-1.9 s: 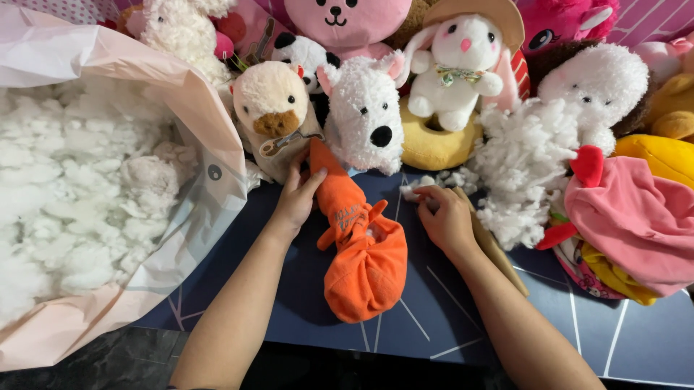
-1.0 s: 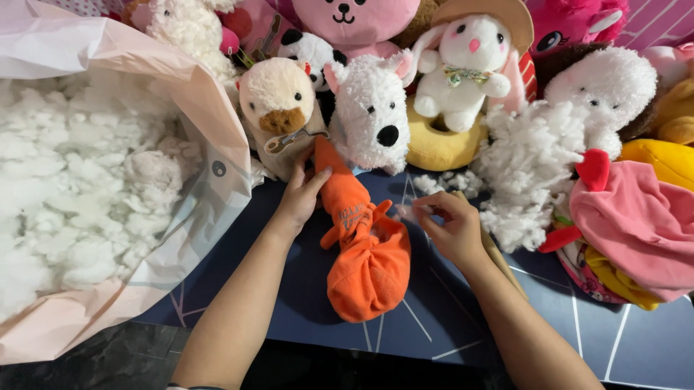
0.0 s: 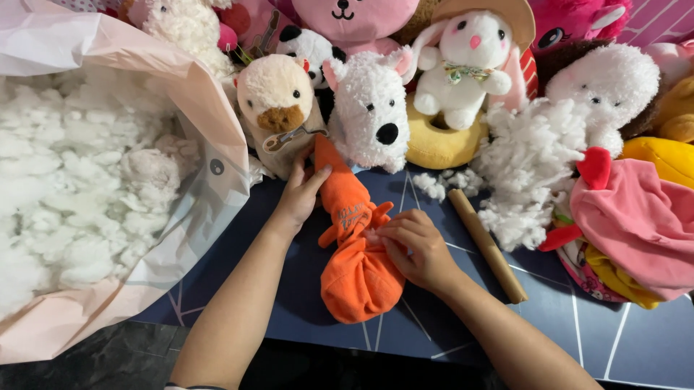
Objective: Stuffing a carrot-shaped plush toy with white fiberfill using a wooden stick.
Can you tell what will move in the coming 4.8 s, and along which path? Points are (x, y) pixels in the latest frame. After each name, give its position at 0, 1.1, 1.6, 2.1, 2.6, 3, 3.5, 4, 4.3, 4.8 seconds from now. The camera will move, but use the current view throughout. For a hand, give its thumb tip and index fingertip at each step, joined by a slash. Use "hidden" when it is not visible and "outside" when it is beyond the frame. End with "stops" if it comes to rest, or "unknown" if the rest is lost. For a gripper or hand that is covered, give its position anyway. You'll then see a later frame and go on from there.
small tuft of white fiberfill: (429, 185) (429, 185) (429, 185) (417, 196) (410, 209) (377, 226) (373, 226) (369, 226) stops
left hand: (330, 159)/(314, 142) (324, 161)/(308, 140) (328, 160)/(313, 138) (327, 158)/(315, 138) (329, 160)/(316, 139) (325, 159)/(313, 138) (328, 160)/(314, 139) (329, 156)/(310, 136) (326, 161)/(305, 138) (324, 161)/(312, 185)
right hand: (382, 236)/(375, 234) (374, 262)/(387, 261) (377, 254)/(379, 258) (404, 216)/(413, 186) (409, 209)/(416, 195) (380, 232)/(382, 227) (362, 264)/(367, 244) (366, 273)/(367, 253) (362, 276)/(367, 250) (401, 232)/(402, 233)

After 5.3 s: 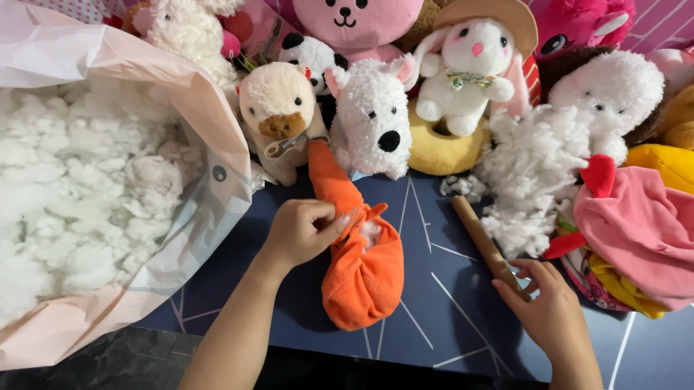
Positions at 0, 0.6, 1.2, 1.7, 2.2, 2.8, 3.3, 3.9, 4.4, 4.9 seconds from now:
orange carrot plush toy: (355, 235) (351, 234) (351, 229) (352, 232) (354, 227) (360, 235) (369, 247) (371, 255) (367, 253) (368, 266)
wooden stick: (490, 251) (433, 261) (401, 240) (403, 239) (405, 235) (437, 231) (448, 243) (460, 281) (423, 277) (449, 298)
left hand: (348, 216)/(314, 234) (354, 271)/(324, 265) (350, 267)/(335, 270) (351, 276)/(338, 277) (364, 248)/(357, 259) (337, 197)/(304, 171) (354, 212)/(320, 169) (350, 313)/(367, 289) (362, 320)/(388, 319) (350, 326)/(352, 343)
right hand: (497, 284)/(509, 266) (470, 279)/(455, 262) (410, 251)/(408, 230) (412, 255)/(412, 237) (415, 244)/(416, 230) (459, 241)/(465, 228) (473, 250)/(475, 235) (487, 287)/(484, 276) (431, 290)/(435, 275) (463, 297)/(465, 291)

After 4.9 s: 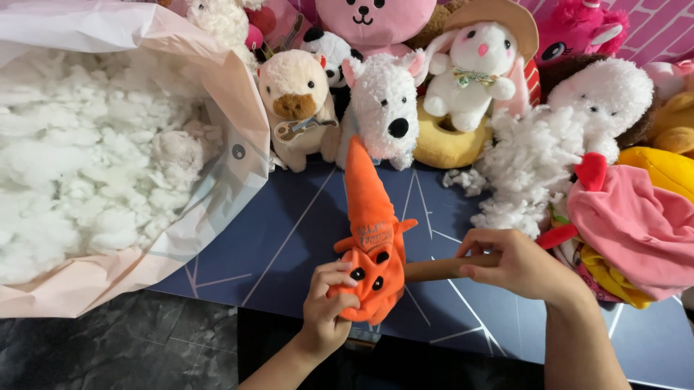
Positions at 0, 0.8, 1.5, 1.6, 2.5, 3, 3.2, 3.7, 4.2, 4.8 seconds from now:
orange carrot plush toy: (373, 238) (394, 241) (374, 232) (373, 229) (374, 232) (375, 222) (372, 221) (382, 237) (396, 230) (381, 237)
wooden stick: (447, 269) (460, 279) (436, 274) (441, 268) (428, 264) (428, 258) (437, 259) (433, 266) (437, 259) (454, 281)
left hand: (354, 292)/(355, 308) (350, 301)/(319, 254) (331, 262)/(320, 251) (325, 258)/(317, 257) (318, 270)/(329, 270) (326, 278)/(316, 290) (358, 280)/(324, 290) (342, 276)/(339, 279) (344, 282)/(331, 299) (365, 290)/(354, 252)
right hand: (460, 271)/(462, 266) (465, 284)/(469, 277) (456, 290)/(456, 280) (460, 287)/(463, 278) (443, 261)/(446, 262) (438, 275)/(444, 265) (455, 271)/(458, 259) (441, 262)/(446, 263) (444, 272)/(446, 261) (460, 296)/(460, 279)

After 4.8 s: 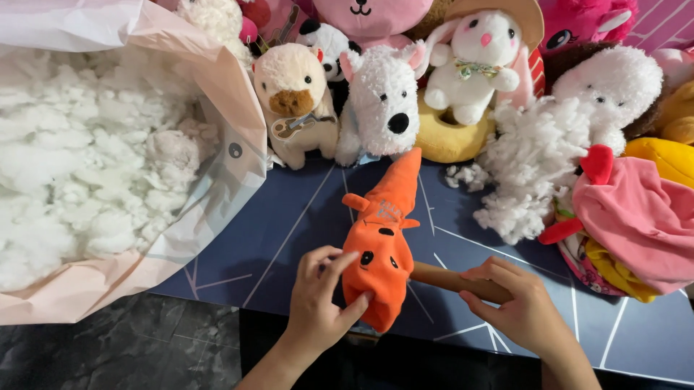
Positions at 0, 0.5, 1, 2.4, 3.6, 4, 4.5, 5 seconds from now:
orange carrot plush toy: (383, 238) (384, 237) (383, 242) (380, 243) (375, 215) (383, 221) (378, 226) (368, 197)
wooden stick: (458, 282) (456, 285) (446, 291) (435, 225) (436, 207) (435, 214) (436, 217) (462, 189)
left hand: (367, 292)/(356, 254) (361, 295)/(369, 278) (376, 303)/(366, 296) (361, 212)/(355, 204) (339, 216)/(334, 180) (348, 234)/(349, 193) (351, 240)/(346, 207) (353, 209)/(343, 188)
right hand: (464, 296)/(464, 279) (466, 297)/(470, 288) (462, 301)/(461, 293) (428, 232)/(425, 220) (445, 202)/(442, 199) (442, 213)/(438, 210) (445, 217)/(446, 207) (485, 199)/(491, 184)

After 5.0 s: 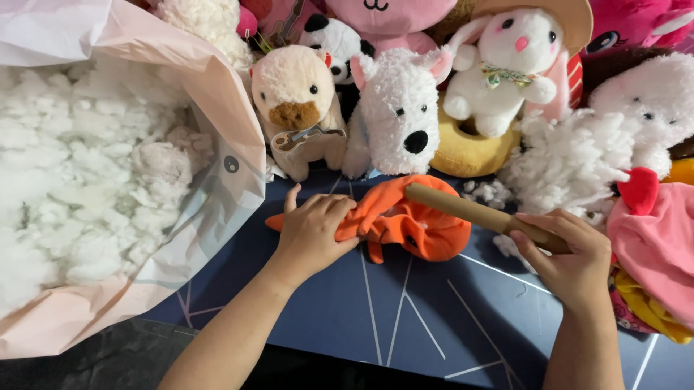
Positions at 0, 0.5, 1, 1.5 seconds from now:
wooden stick: (486, 218) (460, 254) (471, 233) (464, 253)
left hand: (362, 233)/(353, 210) (366, 235)/(349, 207) (376, 245)/(366, 214) (368, 242)/(376, 196)
right hand: (513, 231)/(520, 215) (485, 270)/(486, 249) (481, 248)/(486, 234) (485, 262)/(481, 247)

